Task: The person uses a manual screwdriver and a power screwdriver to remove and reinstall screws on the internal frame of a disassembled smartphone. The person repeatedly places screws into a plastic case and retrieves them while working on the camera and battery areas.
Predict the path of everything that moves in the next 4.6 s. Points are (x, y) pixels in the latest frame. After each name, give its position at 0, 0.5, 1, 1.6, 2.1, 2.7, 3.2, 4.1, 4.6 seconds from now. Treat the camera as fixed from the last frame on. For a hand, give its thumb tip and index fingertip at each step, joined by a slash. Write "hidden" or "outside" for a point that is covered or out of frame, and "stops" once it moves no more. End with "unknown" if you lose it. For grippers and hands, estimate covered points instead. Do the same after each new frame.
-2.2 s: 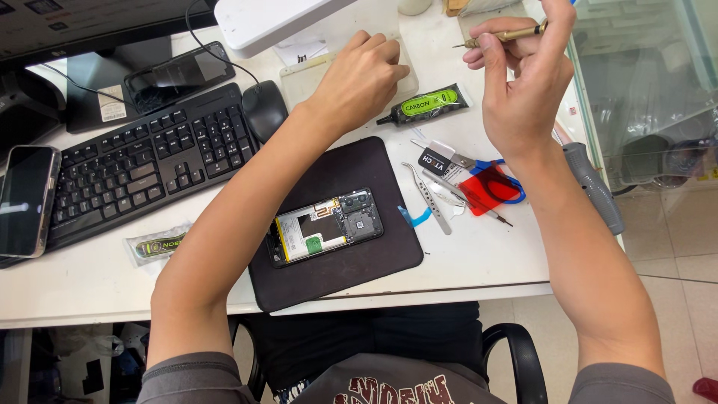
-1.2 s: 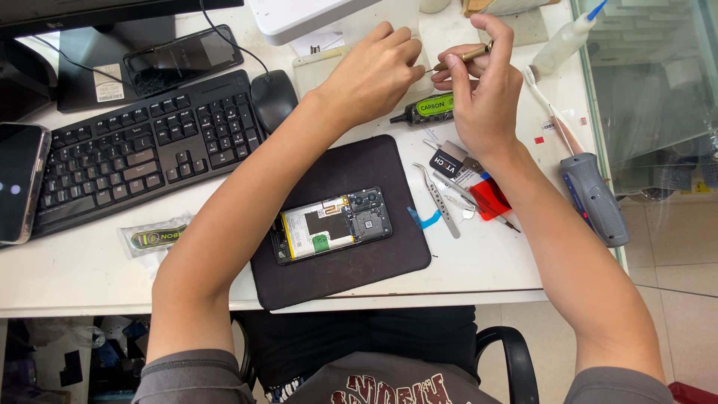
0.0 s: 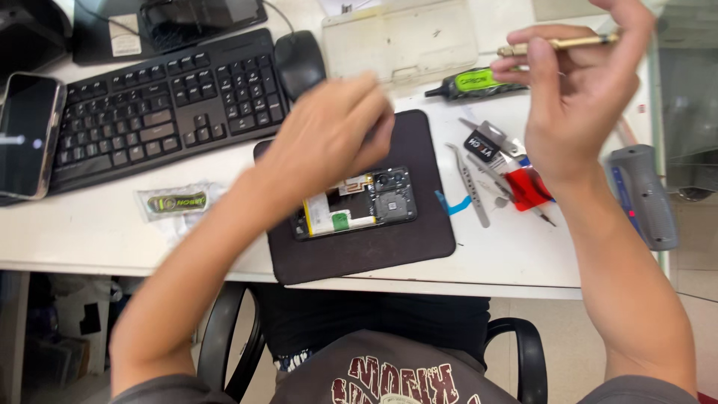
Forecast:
gold precision screwdriver: (554, 45) (426, 172) (412, 175) (410, 181) (413, 181) (408, 188) (412, 195) (420, 199) (417, 202)
left hand: (384, 122)/(372, 119) (371, 207)/(360, 202) (374, 209)/(363, 202) (375, 207)/(364, 200) (377, 207)/(366, 201) (376, 210)/(367, 202) (386, 220)/(373, 202) (412, 237)/(406, 201) (409, 235)/(403, 201)
right hand: (538, 43)/(580, 4) (419, 184)/(448, 127) (406, 188)/(425, 134) (400, 194)/(422, 143) (406, 194)/(427, 145) (400, 200)/(420, 151) (402, 207)/(415, 164) (413, 212)/(423, 178) (413, 215)/(424, 188)

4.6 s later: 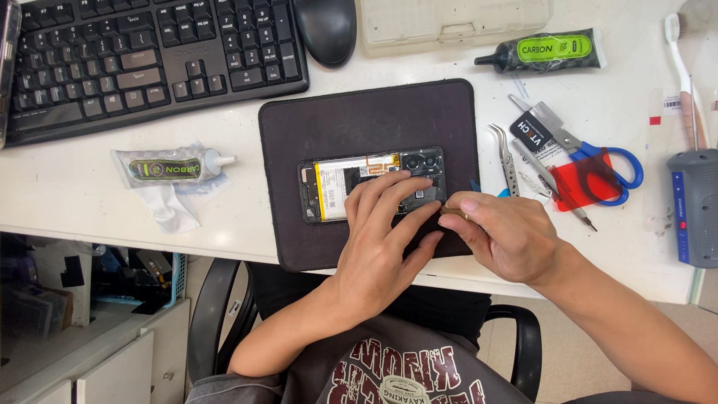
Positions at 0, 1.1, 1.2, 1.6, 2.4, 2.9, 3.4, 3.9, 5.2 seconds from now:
gold precision screwdriver: (453, 211) (451, 213) (450, 213) (442, 219) (447, 217) (446, 225) hidden hidden (461, 216)
left hand: (436, 242)/(435, 205) (419, 242)/(432, 215) (421, 242)/(432, 215) (422, 242)/(431, 214) (421, 245)/(432, 216) (419, 247)/(430, 217) (409, 252)/(418, 222) (348, 226)/(319, 167) (316, 237)/(298, 161)
right hand: (443, 220)/(468, 200) (444, 224)/(468, 202) (444, 224)/(466, 202) (438, 230)/(454, 214) (442, 226)/(461, 206) (450, 235)/(440, 232) (458, 228)/(444, 202) (459, 227)/(438, 202) (472, 235)/(451, 191)

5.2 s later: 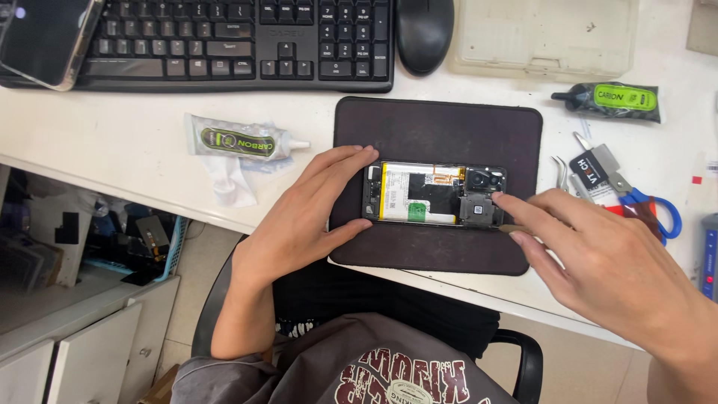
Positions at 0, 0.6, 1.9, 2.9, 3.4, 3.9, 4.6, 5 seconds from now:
gold precision screwdriver: (510, 229) (567, 232) (699, 12) (706, 31) (714, 46) (529, 112) (521, 104) (522, 104)
disassembled smartphone: (435, 195) (443, 201) (461, 204) stops
left hand: (366, 227)/(371, 150) (378, 236)/(388, 162) (450, 177)/(468, 142) (558, 18)/(565, 23) (467, 107)/(476, 100) (425, 135)/(434, 123) (423, 135)/(452, 106) (427, 143)/(456, 113)
right hand: (517, 248)/(505, 204) (562, 241)/(576, 196) outside outside outside (526, 106)/(551, 63) (510, 106)/(541, 64) (511, 105)/(540, 64)

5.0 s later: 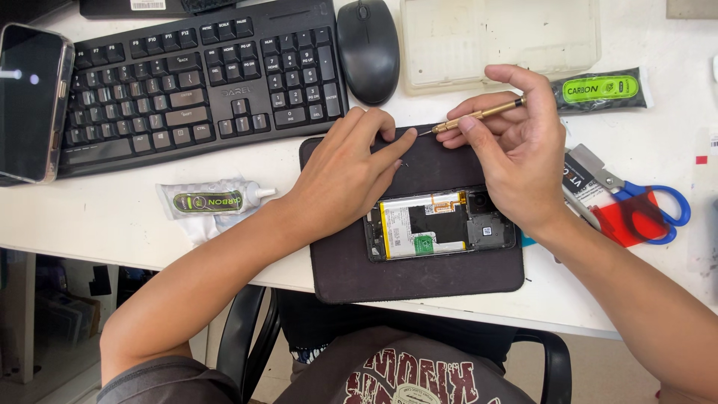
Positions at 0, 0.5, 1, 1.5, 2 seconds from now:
gold precision screwdriver: (477, 117) (472, 118) (440, 168) (414, 178) (409, 180)
left hand: (391, 168)/(413, 136) (402, 180)/(414, 142) (361, 227)/(387, 190) (363, 231)/(372, 196) (362, 231)/(370, 201)
right hand: (466, 119)/(488, 75) (463, 120)/(482, 73) (428, 171)/(455, 119) (407, 183)/(419, 137) (402, 186)/(409, 138)

